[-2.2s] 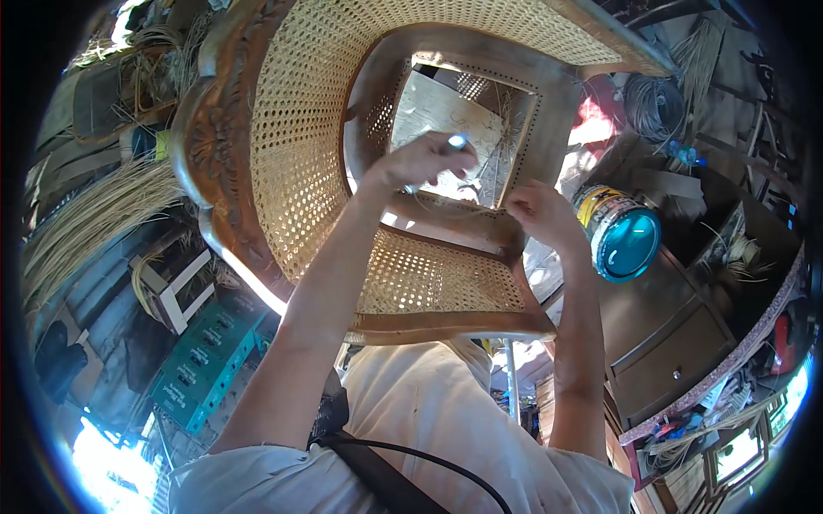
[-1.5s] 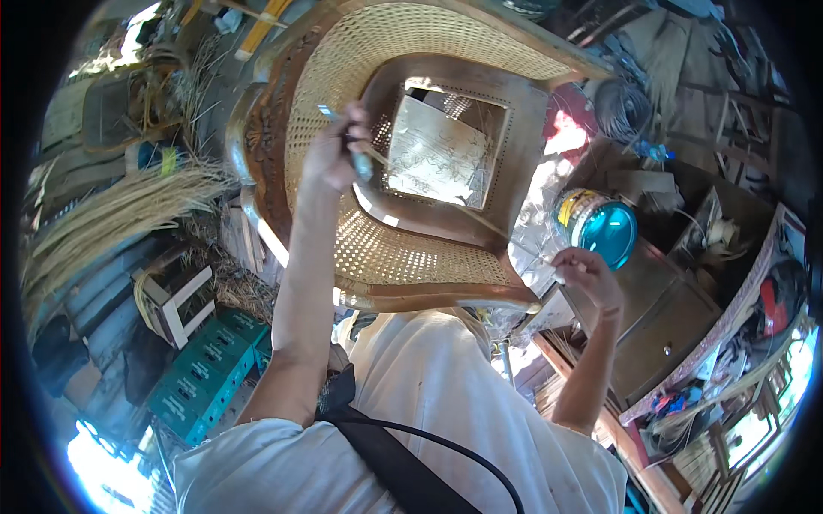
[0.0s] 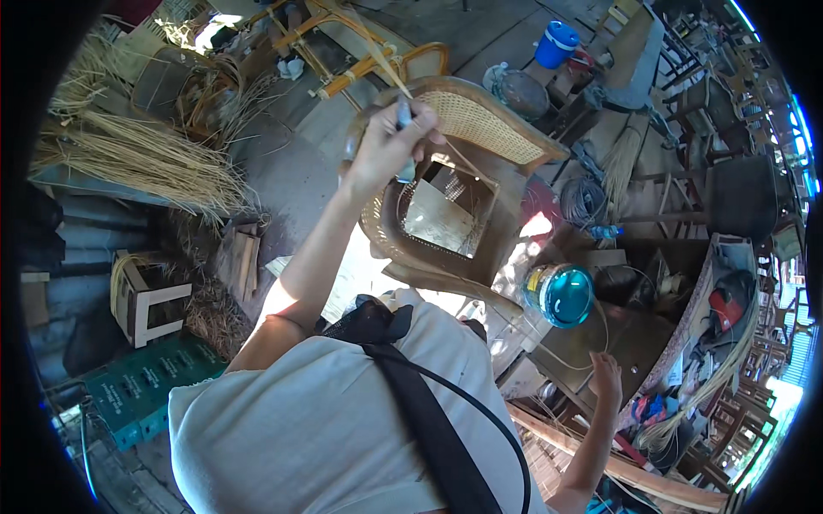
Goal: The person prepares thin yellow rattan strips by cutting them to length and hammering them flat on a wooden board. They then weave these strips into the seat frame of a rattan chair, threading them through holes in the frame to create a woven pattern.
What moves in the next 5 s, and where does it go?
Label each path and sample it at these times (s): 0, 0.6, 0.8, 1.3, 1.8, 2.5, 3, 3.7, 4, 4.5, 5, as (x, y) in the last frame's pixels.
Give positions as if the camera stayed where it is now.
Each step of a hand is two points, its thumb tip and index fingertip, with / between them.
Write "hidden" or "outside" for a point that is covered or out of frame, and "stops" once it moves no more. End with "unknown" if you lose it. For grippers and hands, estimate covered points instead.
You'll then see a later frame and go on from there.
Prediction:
thin yellow rattan strip: (473, 170) (614, 140) (578, 242) (553, 258) (525, 271) (468, 199) (464, 201) (465, 205) (469, 208) (445, 203) (434, 203)
small metal cutting tool: (404, 118) (508, 221) (535, 253) (529, 287) (496, 278) (488, 246) (485, 235) (491, 245) (483, 237) (433, 218) (390, 203)
left hand: (431, 113)/(435, 119) (591, 256)/(587, 253) (560, 236)/(558, 234) (555, 267)/(556, 262) (515, 257)/(515, 257) (460, 231)/(448, 228) (488, 232)/(479, 230) (497, 244)/(489, 241) (487, 234)/(482, 233) (408, 199)/(413, 205) (408, 196)/(396, 204)
right hand: (601, 366)/(596, 353) (627, 187)/(623, 168) (610, 228)/(599, 215) (568, 272)/(561, 261) (532, 260)/(527, 255) (422, 180)/(423, 180) (415, 183)/(415, 183) (411, 187)/(413, 183) (408, 190)/(409, 186) (408, 192)/(412, 196) (453, 206)/(454, 213)

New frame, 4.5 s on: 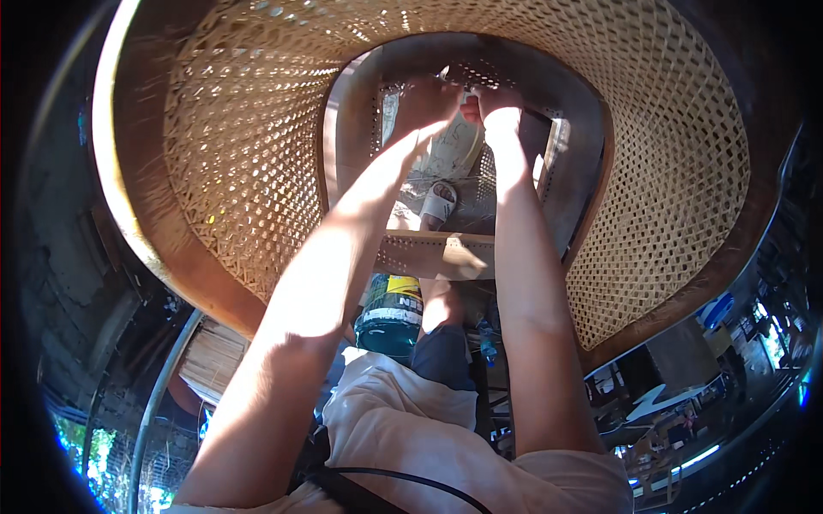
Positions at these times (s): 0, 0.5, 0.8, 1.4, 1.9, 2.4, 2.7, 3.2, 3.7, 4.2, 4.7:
thin yellow rattan strip: (471, 161) (464, 140) (467, 213) (477, 196) (463, 217) (444, 156) (445, 163) (437, 152) (438, 139) (516, 207) (513, 230)
small metal cutting tool: (430, 151) (440, 55) (440, 124) (438, 271) (421, 275) (426, 255) (429, 241) (436, 212) (413, 187) (349, 130) (510, 136)
left hand: (457, 90)/(449, 99) (466, 86)/(445, 66) (469, 85)/(447, 70) (464, 288)/(443, 275) (441, 290)/(427, 272) (425, 260)/(431, 260) (427, 265)/(439, 260) (462, 198)/(458, 181) (438, 180)/(438, 174) (375, 119)/(384, 109) (521, 143)/(533, 127)
right hand: (475, 84)/(469, 92) (467, 183)/(454, 185) (464, 332)/(455, 334) (440, 333)/(435, 331) (423, 360)/(416, 363) (479, 159)/(481, 142) (467, 85)/(466, 77) (475, 154)/(475, 156) (504, 145)/(493, 132) (504, 132)/(502, 127) (527, 154)/(527, 146)

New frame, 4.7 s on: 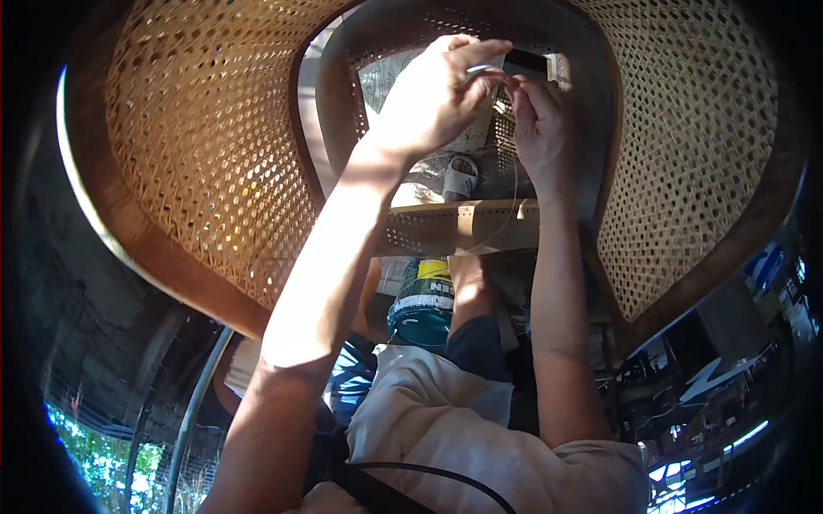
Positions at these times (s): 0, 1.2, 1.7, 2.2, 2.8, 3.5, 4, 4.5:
thin yellow rattan strip: (514, 180) (420, 85) (424, 83) (425, 81) (427, 79) (425, 77) (433, 72) (430, 58)
left hand: (494, 74)/(504, 55) (443, 32)/(433, 21) (448, 24)/(444, 19) (448, 26)/(444, 21) (440, 23)/(441, 15) (428, 28)/(429, 22) (432, 31)/(429, 26) (442, 23)/(441, 14)
right hand: (513, 91)/(513, 84) (452, 31)/(449, 34) (454, 37)/(453, 36) (469, 32)/(468, 31) (456, 35)/(454, 31) (449, 28)/(449, 31) (450, 31)/(452, 23) (452, 34)/(458, 20)

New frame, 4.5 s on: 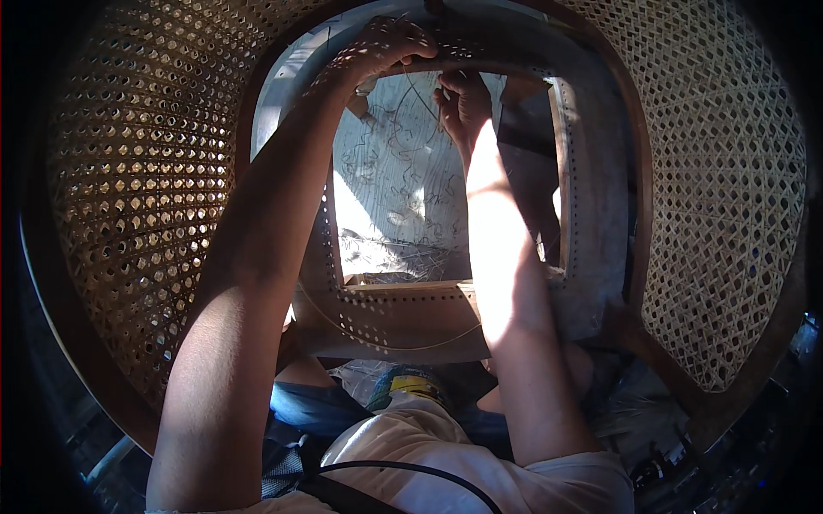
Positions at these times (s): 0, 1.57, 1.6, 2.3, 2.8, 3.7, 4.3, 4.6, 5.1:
thin yellow rattan strip: (418, 100) (492, 197) (483, 205) (451, 245) (457, 199) (457, 214) (460, 248) (453, 271) (454, 281)
small metal cutting tool: hidden hidden hidden hidden hidden hidden (454, 318) (448, 342) (443, 348)
left hand: (433, 53)/(433, 46) (434, 74)/(425, 76) (439, 80)/(431, 84) (436, 182)/(452, 187) (456, 266)/(465, 276) (458, 288)/(466, 302) (467, 315)/(474, 328) (457, 341)/(464, 349) (452, 346)/(456, 355)
right hand: (443, 72)/(451, 60) (462, 56)/(468, 54) (462, 56)/(467, 54) (661, 110)/(627, 116) (475, 314)/(475, 303) (464, 75)/(456, 74) (455, 161)/(449, 157) (450, 189)/(447, 192) (455, 225)/(454, 223)

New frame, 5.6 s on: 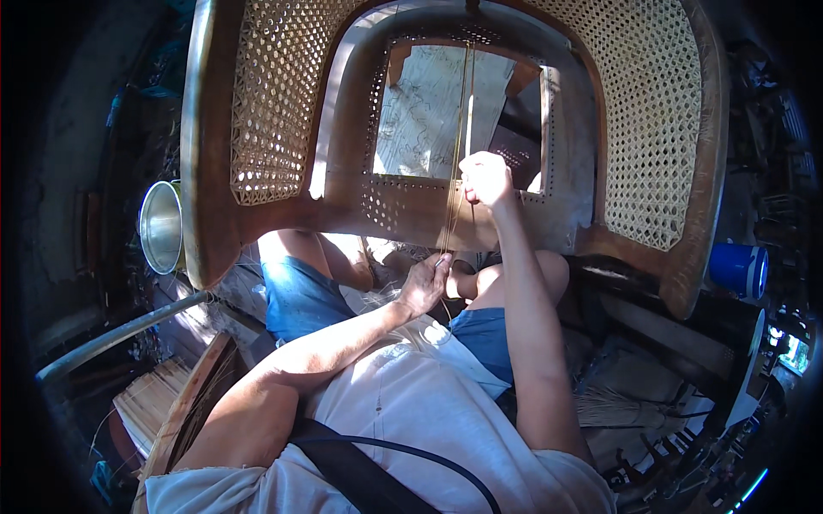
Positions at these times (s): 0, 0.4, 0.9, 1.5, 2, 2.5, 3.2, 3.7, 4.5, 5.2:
thin yellow rattan strip: (459, 161) (459, 159) (455, 172) (457, 181) (462, 174) (460, 164) (453, 156) (461, 159) (461, 161) (457, 172)
left hand: (448, 256)/(443, 271) (452, 256)/(448, 276) (446, 255)/(448, 276) (452, 257)/(455, 276) (419, 128)/(415, 132) (456, 161)/(454, 167) (450, 172)/(448, 175) (455, 178)/(451, 182) (456, 174)/(454, 176) (455, 174)/(453, 174)
right hand: (465, 164)/(462, 170) (465, 164)/(462, 172) (458, 187)/(454, 188) (459, 201)/(456, 214) (459, 205)/(458, 219) (458, 207)/(455, 219) (542, 59)/(564, 45) (496, 34)/(497, 32) (480, 96)/(477, 94) (463, 208)/(459, 218)

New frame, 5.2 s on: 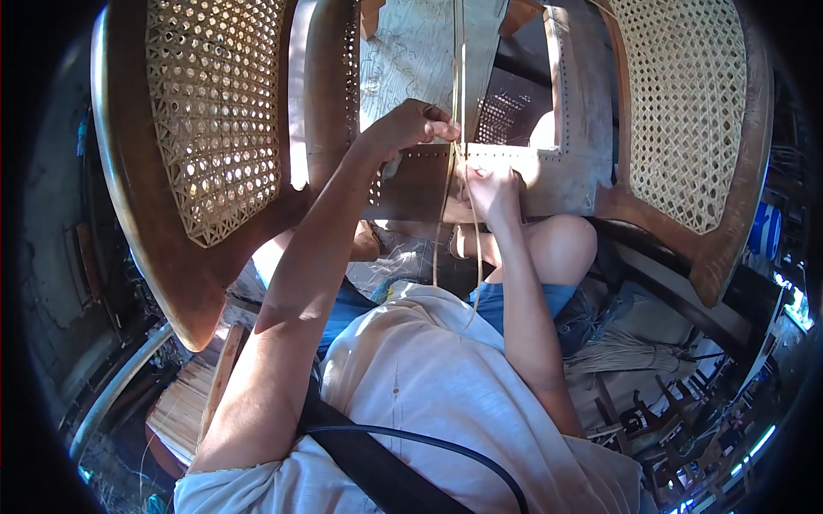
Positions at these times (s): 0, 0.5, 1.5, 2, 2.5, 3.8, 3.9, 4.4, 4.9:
left hand: (458, 133)/(454, 131) (455, 134)/(452, 138) (452, 137)/(455, 140) (449, 130)/(450, 131) (458, 137)/(447, 137) (451, 151)/(446, 149) (451, 152)/(444, 151) (450, 153)/(445, 152) (454, 162)/(447, 162)
right hand: (469, 168)/(467, 180) (476, 162)/(482, 159) (495, 54)/(497, 56) (478, 175)/(479, 160) (456, 191)/(461, 173) (463, 195)/(463, 157) stops

